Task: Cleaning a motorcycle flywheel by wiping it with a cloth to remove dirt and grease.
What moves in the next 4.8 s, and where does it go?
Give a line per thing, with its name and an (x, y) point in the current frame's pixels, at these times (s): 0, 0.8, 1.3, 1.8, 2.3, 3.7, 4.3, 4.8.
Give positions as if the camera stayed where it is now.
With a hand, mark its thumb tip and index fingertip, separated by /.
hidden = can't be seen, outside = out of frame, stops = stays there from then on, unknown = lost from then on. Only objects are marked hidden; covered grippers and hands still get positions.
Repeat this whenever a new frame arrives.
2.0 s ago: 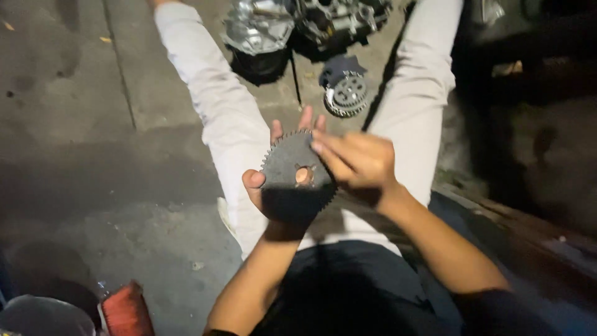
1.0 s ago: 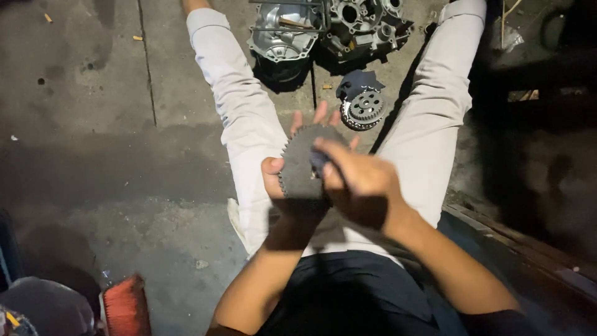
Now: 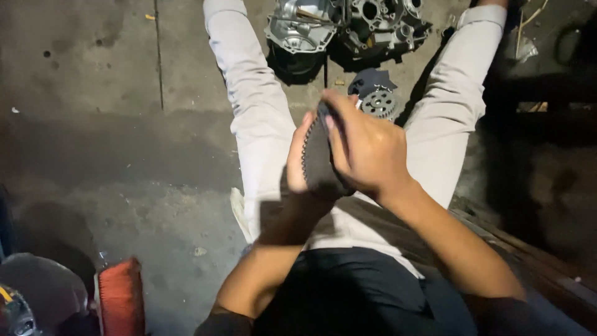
large grey toothed flywheel gear: (325, 154) (300, 145) (301, 130) (390, 125) (340, 137) (307, 148) (300, 133) (283, 133)
dark grey wiping cloth: (326, 114) (278, 184) (364, 146) (453, 148) (425, 178) hidden hidden (334, 139)
left hand: (307, 111)/(333, 89) (229, 147)/(270, 78) (243, 142)/(262, 55) (353, 119)/(345, 76) (267, 127)/(330, 32) (262, 198)/(268, 72) (206, 156)/(257, 56) (178, 156)/(242, 37)
right hand: (330, 140)/(325, 109) (294, 175)/(285, 157) (376, 129)/(354, 113) (431, 135)/(418, 144) (423, 192)/(427, 148) (307, 193)/(285, 141) (309, 201)/(280, 159) (361, 155)/(332, 123)

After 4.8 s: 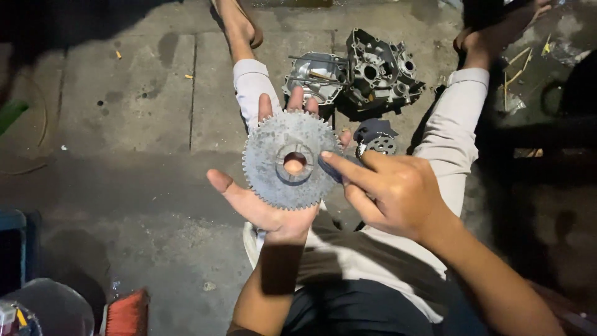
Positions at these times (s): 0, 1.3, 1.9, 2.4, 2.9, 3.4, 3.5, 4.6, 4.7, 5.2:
large grey toothed flywheel gear: (292, 161) (301, 158) (293, 148) (305, 148) (310, 147) (302, 153) (303, 151) (298, 151) (300, 153) (308, 160)
dark grey wiping cloth: (332, 168) (342, 155) (330, 193) (323, 185) (327, 179) (326, 199) (324, 197) (309, 171) (314, 172) (412, 143)
left hand: (213, 171)/(266, 94) (264, 187)/(284, 96) (259, 160)/(266, 99) (257, 141)/(286, 101) (242, 140)/(294, 101) (253, 143)/(288, 103) (254, 143)/(284, 102) (275, 148)/(281, 101) (275, 147)/(288, 102) (254, 151)/(285, 98)
right hand: (354, 182)/(330, 155) (361, 187)/(337, 134) (342, 215)/(315, 164) (344, 210)/(307, 169) (343, 204)/(308, 163) (340, 211)/(307, 160) (342, 219)/(309, 164) (333, 176)/(300, 136) (342, 180)/(307, 138) (404, 159)/(401, 116)

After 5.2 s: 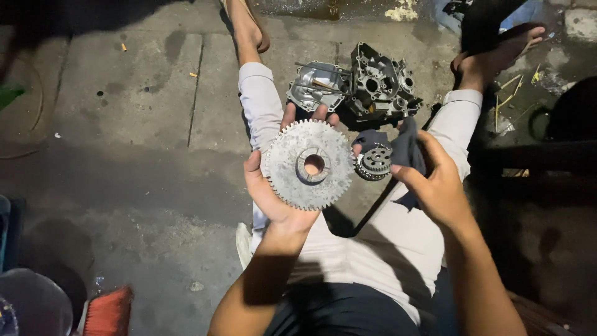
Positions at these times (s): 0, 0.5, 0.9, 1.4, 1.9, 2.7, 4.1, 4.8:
large grey toothed flywheel gear: (310, 165) (313, 165) (309, 165) (303, 161) (302, 165) (319, 181) (347, 211) (340, 193)
dark grey wiping cloth: (408, 157) (362, 166) (340, 173) (329, 197) (374, 165) (375, 155) (369, 170) (356, 191)
left hand: (258, 152)/(292, 104) (253, 156)/(296, 103) (252, 158)/(288, 104) (250, 162)/(279, 106) (237, 161)/(274, 106) (251, 176)/(302, 120) (315, 176)/(353, 181) (300, 176)/(348, 140)
right hand: (400, 171)/(399, 131) (355, 167)/(358, 145) (341, 182)/(338, 162) (320, 204)/(330, 168) (371, 172)/(370, 141) (358, 163)/(366, 133) (362, 176)/(366, 154) (350, 193)/(350, 178)

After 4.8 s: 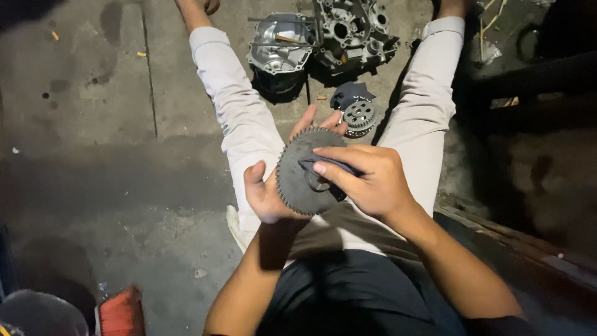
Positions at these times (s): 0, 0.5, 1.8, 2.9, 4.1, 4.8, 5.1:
large grey toothed flywheel gear: (313, 172) (317, 177) (305, 163) (288, 161) (290, 160) (293, 158) (286, 152)
dark grey wiping cloth: (331, 166) (342, 160) (319, 179) (316, 174) (330, 157) (331, 159) (335, 178)
left hand: (262, 164)/(315, 108) (263, 174)/(315, 113) (256, 182)/(278, 102) (224, 189)/(246, 94) (226, 184)/(258, 96) (231, 196)/(263, 93) (213, 176)/(250, 86)
right hand: (324, 170)/(323, 153) (334, 167)/(331, 154) (315, 184)/(308, 166) (310, 191)/(313, 145) (315, 160)/(322, 154) (316, 152)/(322, 151) (317, 180)/(328, 177)

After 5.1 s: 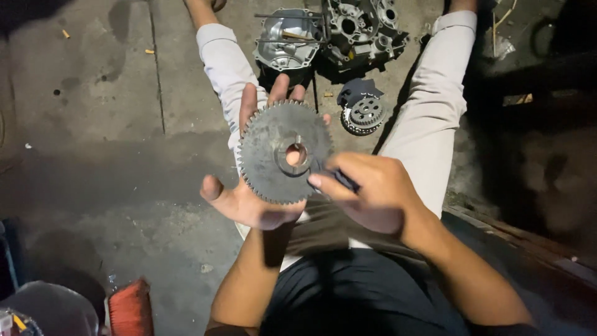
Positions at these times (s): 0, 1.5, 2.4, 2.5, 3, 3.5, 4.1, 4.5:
large grey toothed flywheel gear: (286, 152) (297, 159) (297, 171) (299, 170) (311, 175) (312, 175) (338, 167) (320, 165)
dark grey wiping cloth: (338, 178) (298, 190) (323, 160) (321, 173) (333, 165) stops
left hand: (212, 178)/(250, 84) (227, 201)/(254, 96) (280, 175)/(284, 106) (280, 168)/(285, 106) (304, 178)/(307, 107) (322, 191)/(317, 119) (383, 203)/(363, 125) (295, 131)/(317, 102)
right hand: (319, 180)/(330, 177) (296, 203)/(283, 180) (323, 200)/(309, 155) (335, 200)/(309, 171) (314, 190)/(329, 143) (319, 156)/(332, 166) (322, 159)/(327, 164) (319, 176)/(336, 145)

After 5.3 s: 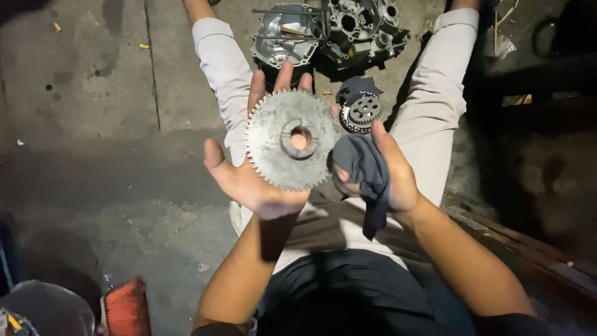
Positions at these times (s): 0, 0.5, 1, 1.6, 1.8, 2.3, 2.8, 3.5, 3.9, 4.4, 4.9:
large grey toothed flywheel gear: (293, 140) (278, 158) (298, 182) (303, 175) (310, 158) (327, 154) (337, 161) (370, 142) (334, 141) (310, 169) (318, 169)
dark grey wiping cloth: (364, 175) (369, 161) (346, 179) (343, 156) (384, 154) (393, 153) (404, 174) (431, 159) (379, 197) (369, 170) (348, 157)
left hand: (214, 144)/(260, 71) (207, 177)/(237, 93) (294, 185)/(292, 109) (291, 175)/(296, 103) (244, 144)/(286, 88) (302, 144)/(308, 131) (307, 140)/(302, 142) (320, 148)/(317, 144) (269, 136)/(319, 94) (263, 181)/(308, 98) (290, 194)/(321, 115)
right hand: (379, 122)/(342, 165) (378, 146)/(352, 150) (320, 195)/(318, 149) (332, 145)/(328, 145) (366, 137)/(365, 123) (366, 148)/(375, 149) (382, 161)/(384, 161) (432, 129)/(421, 144) (365, 172)/(370, 165) (362, 160)/(369, 148) (321, 140)/(332, 139)

